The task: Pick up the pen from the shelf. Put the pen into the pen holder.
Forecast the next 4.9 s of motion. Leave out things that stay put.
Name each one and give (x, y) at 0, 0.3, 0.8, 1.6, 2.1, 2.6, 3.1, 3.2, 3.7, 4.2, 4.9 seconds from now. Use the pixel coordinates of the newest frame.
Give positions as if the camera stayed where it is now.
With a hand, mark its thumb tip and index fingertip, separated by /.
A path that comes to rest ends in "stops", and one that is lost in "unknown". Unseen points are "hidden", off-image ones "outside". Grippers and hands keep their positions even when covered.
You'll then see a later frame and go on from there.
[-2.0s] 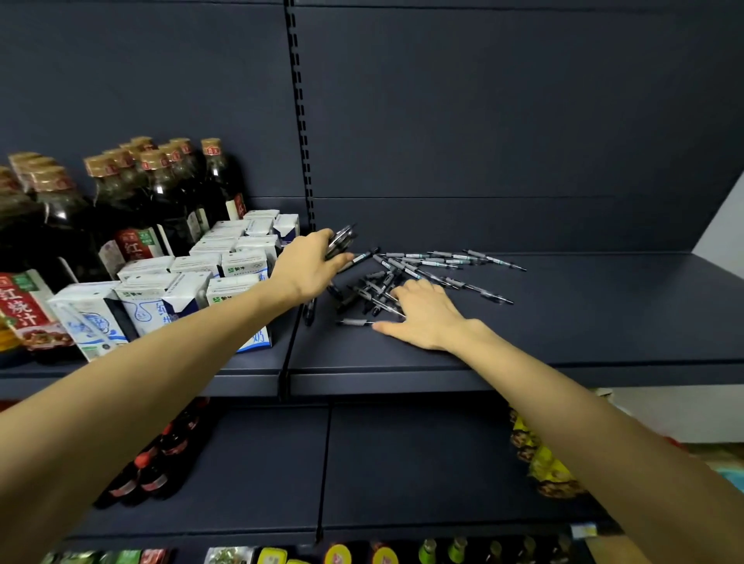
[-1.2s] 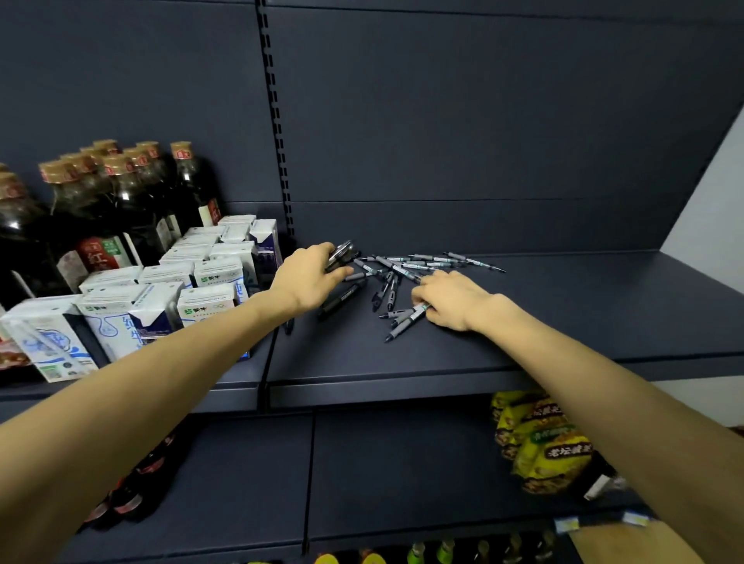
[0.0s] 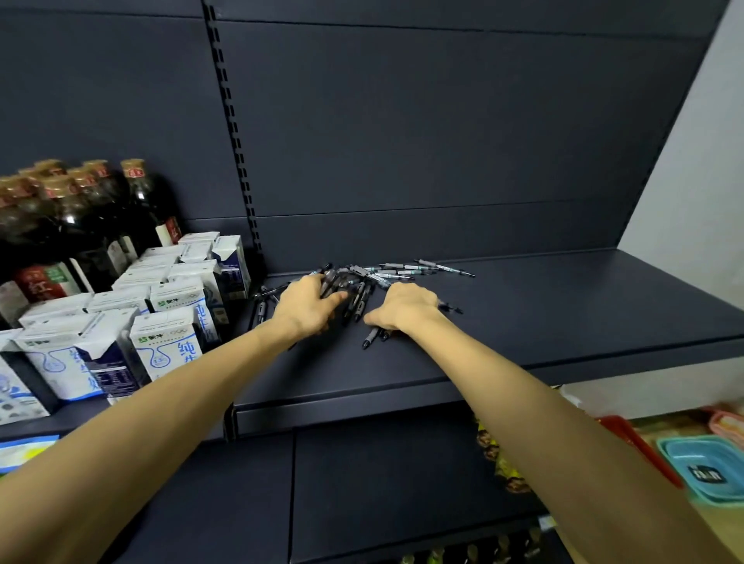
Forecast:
bunch of black pens: (323, 290) (327, 288) (316, 279) (366, 282) (363, 284) (332, 242) (146, 185) (89, 186) outside outside hidden
bunch of black pens: (389, 323) (386, 324) (404, 322) (424, 304) (412, 302) (399, 288) (283, 225) (248, 225) outside outside outside
left hand: (343, 292)/(331, 299) (347, 290)/(329, 301) (336, 284)/(313, 296) (374, 298)/(359, 287) (368, 298)/(352, 292) (351, 248)/(336, 257) (170, 190)/(169, 189) (98, 193)/(99, 194) outside outside unknown
right hand: (368, 316)/(392, 306) (370, 318)/(384, 306) (401, 321)/(401, 310) (430, 311)/(432, 304) (417, 314)/(423, 310) (413, 292)/(416, 289) (272, 229)/(281, 245) (215, 224)/(238, 243) outside outside outside

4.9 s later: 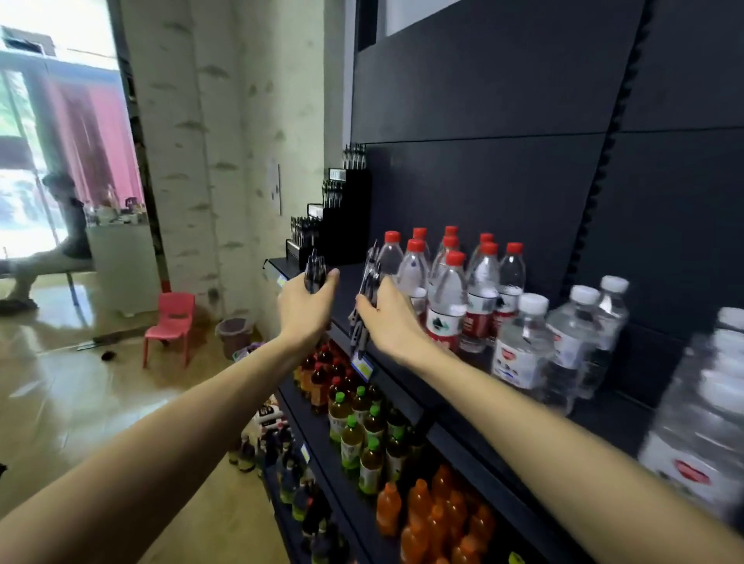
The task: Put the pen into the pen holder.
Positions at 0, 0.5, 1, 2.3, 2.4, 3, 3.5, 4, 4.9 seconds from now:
bunch of black pens: (315, 276) (243, 234) (260, 210) (304, 182) (304, 181) (305, 184) (304, 186) stops
bunch of black pens: (366, 295) (306, 246) (311, 216) (323, 173) (324, 175) (323, 181) (325, 186) (330, 176) (321, 184)
left hand: (333, 267)/(321, 300) (256, 226)/(251, 242) (270, 202)/(262, 220) (309, 177)/(305, 187) (310, 177)/(304, 186) (311, 180)/(306, 187) (310, 182)/(304, 191) (314, 184)/(306, 191) (308, 189)/(302, 197)
right hand: (362, 291)/(373, 300) (301, 242)/(306, 247) (309, 210)/(318, 209) (317, 170)/(332, 162) (317, 170)/(333, 162) (318, 177)/(330, 174) (320, 183)/(333, 176) (324, 173)/(339, 163) (315, 180)/(332, 165)

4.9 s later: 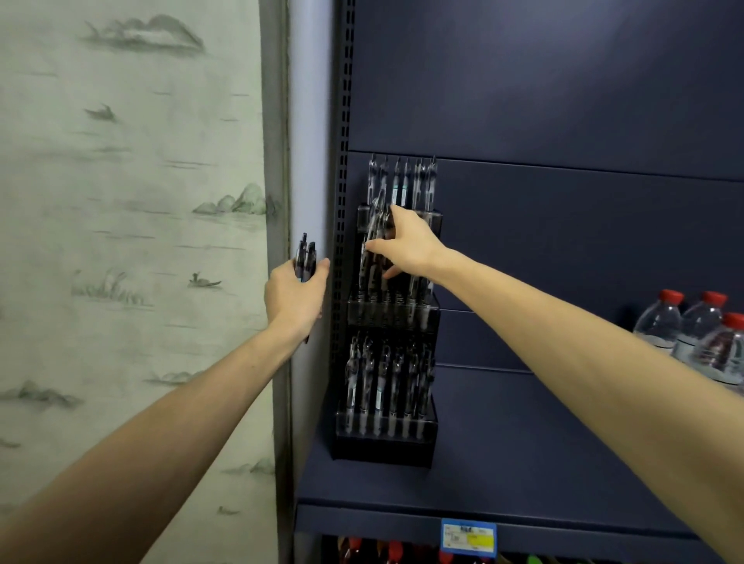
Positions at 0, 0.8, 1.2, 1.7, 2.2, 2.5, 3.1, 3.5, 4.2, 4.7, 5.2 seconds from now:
bunch of black pens: (305, 267) (303, 274) (296, 278) (303, 283) (311, 278) (330, 279) (321, 282) (324, 282) (321, 286) stops
bunch of black pens: (377, 248) (378, 248) (380, 248) (396, 222) (412, 220) (414, 229) (412, 245) (412, 243) (411, 244) (407, 249) (413, 252)
left hand: (322, 260)/(312, 284) (321, 265)/(310, 290) (314, 271)/(303, 293) (319, 275)/(309, 298) (331, 269)/(318, 292) (346, 270)/(332, 294) (338, 275)/(328, 299) (341, 275)/(333, 296) (338, 280)/(328, 303) (341, 282)/(329, 307) (337, 285)/(325, 311)
right hand: (370, 241)/(391, 200) (370, 250)/(390, 208) (373, 249)/(396, 214) (390, 217)/(407, 193) (408, 219)/(430, 199) (406, 228)/(430, 201) (400, 244)/(420, 235) (399, 244)/(428, 232) (398, 244)/(420, 230) (403, 241)/(408, 196) (399, 249)/(417, 205)

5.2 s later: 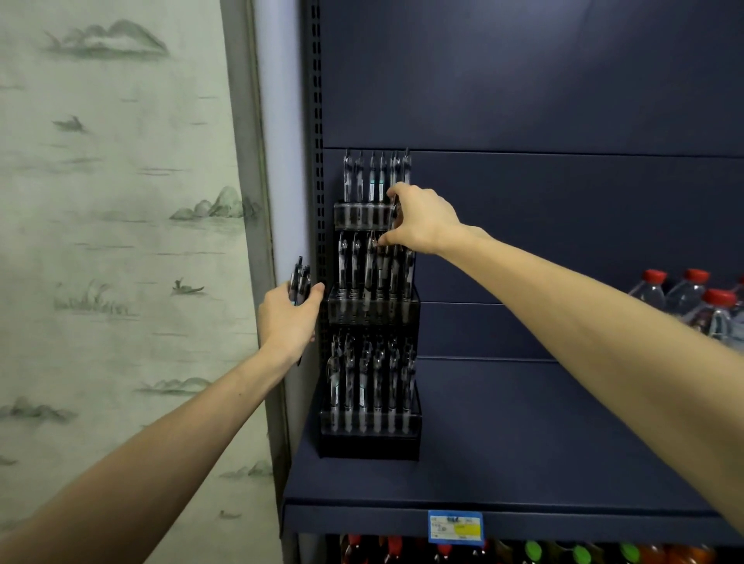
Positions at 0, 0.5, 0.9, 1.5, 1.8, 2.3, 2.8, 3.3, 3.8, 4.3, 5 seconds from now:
bunch of black pens: (391, 247) (389, 253) (392, 270) hidden hidden hidden hidden hidden hidden hidden hidden
black gel pen: hidden hidden hidden (364, 278) (371, 260) (370, 272) (375, 276) (375, 275) (373, 276) (365, 277) (367, 267)
right hand: (376, 244)/(393, 199) (370, 236)/(383, 197) (380, 211)/(374, 215) (359, 246)/(358, 244) (373, 215)/(370, 212) (388, 210)/(389, 208) (392, 233)/(402, 238) (397, 228)/(391, 231) (395, 227)/(391, 239) (365, 230)/(363, 227) (365, 223)/(366, 229)

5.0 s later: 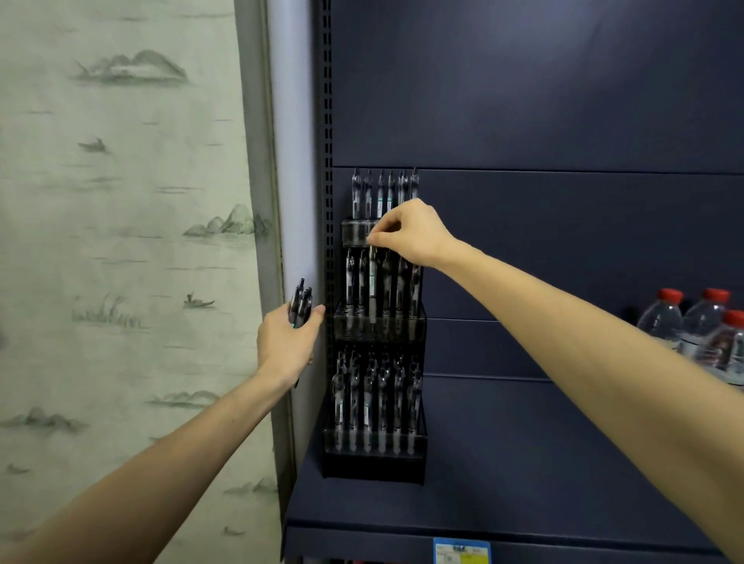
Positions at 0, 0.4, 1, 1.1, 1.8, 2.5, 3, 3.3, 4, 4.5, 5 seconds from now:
bunch of black pens: (300, 312) (313, 307) (318, 316) (323, 319) (332, 310) (305, 313) (305, 301) (307, 306) (309, 307) (302, 293) (301, 303)
black gel pen: hidden hidden hidden hidden (342, 316) (408, 260) (409, 260) (411, 265) (388, 287) hidden hidden
black gel pen: hidden hidden hidden hidden hidden hidden hidden hidden (327, 302) (369, 279) (399, 265)
left hand: (317, 306)/(302, 333) (337, 300)/(323, 320) (346, 308)/(332, 335) (353, 312)/(338, 338) (367, 303)/(358, 327) (331, 296)/(311, 332) (314, 301)/(310, 309) (319, 298)/(321, 306) (325, 289)/(331, 292) (317, 281)/(326, 285) (305, 298)/(316, 301)
right hand: (371, 241)/(373, 246) (368, 254)/(370, 262) (367, 255)/(383, 263) (365, 257)/(382, 265) (350, 273)/(362, 292) (427, 211)/(430, 225) (414, 216)/(421, 228) (412, 217)/(420, 229) (368, 243)/(386, 261) (380, 225)/(393, 254) (403, 216)/(409, 241)

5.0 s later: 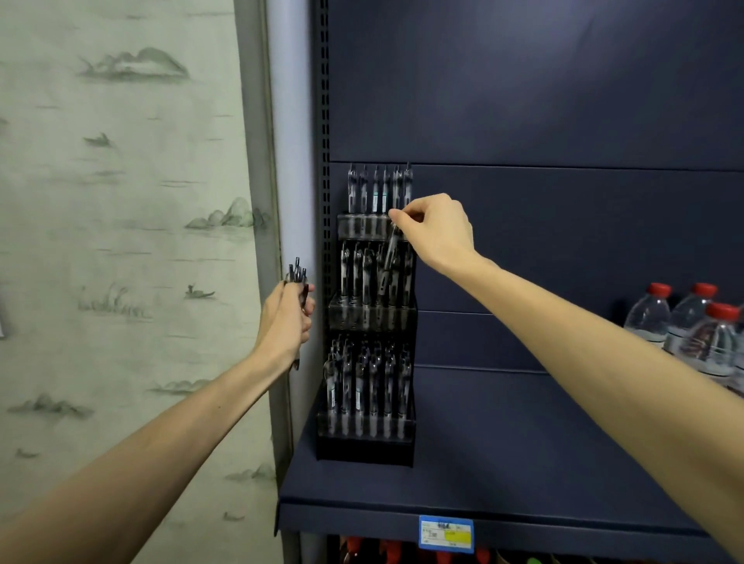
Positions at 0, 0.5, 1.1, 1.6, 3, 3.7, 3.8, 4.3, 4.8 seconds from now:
bunch of black pens: (296, 293) (298, 302) (311, 303) (323, 287) (311, 281) (307, 286) (307, 286) (313, 275) (310, 275)
black gel pen: (389, 256) (381, 283) (380, 285) hidden hidden hidden hidden hidden hidden
black gel pen: hidden (311, 308) (325, 304) (349, 295) (377, 254) (369, 275) (366, 285) stops
left hand: (300, 288)/(311, 292) (307, 286)/(313, 285) (323, 285)/(324, 283) (349, 273)/(343, 267) (307, 268)/(313, 268) (320, 273)/(309, 264) (321, 274)/(311, 266) (328, 268)/(323, 260) (325, 265)/(317, 258)
right hand: (395, 210)/(401, 233) (381, 239)/(389, 254) (362, 227)/(368, 241) (342, 248)/(349, 255) (376, 214)/(379, 228) (365, 237)/(373, 244) (366, 246)/(376, 256) (336, 244)/(343, 250) (336, 244)/(336, 247)

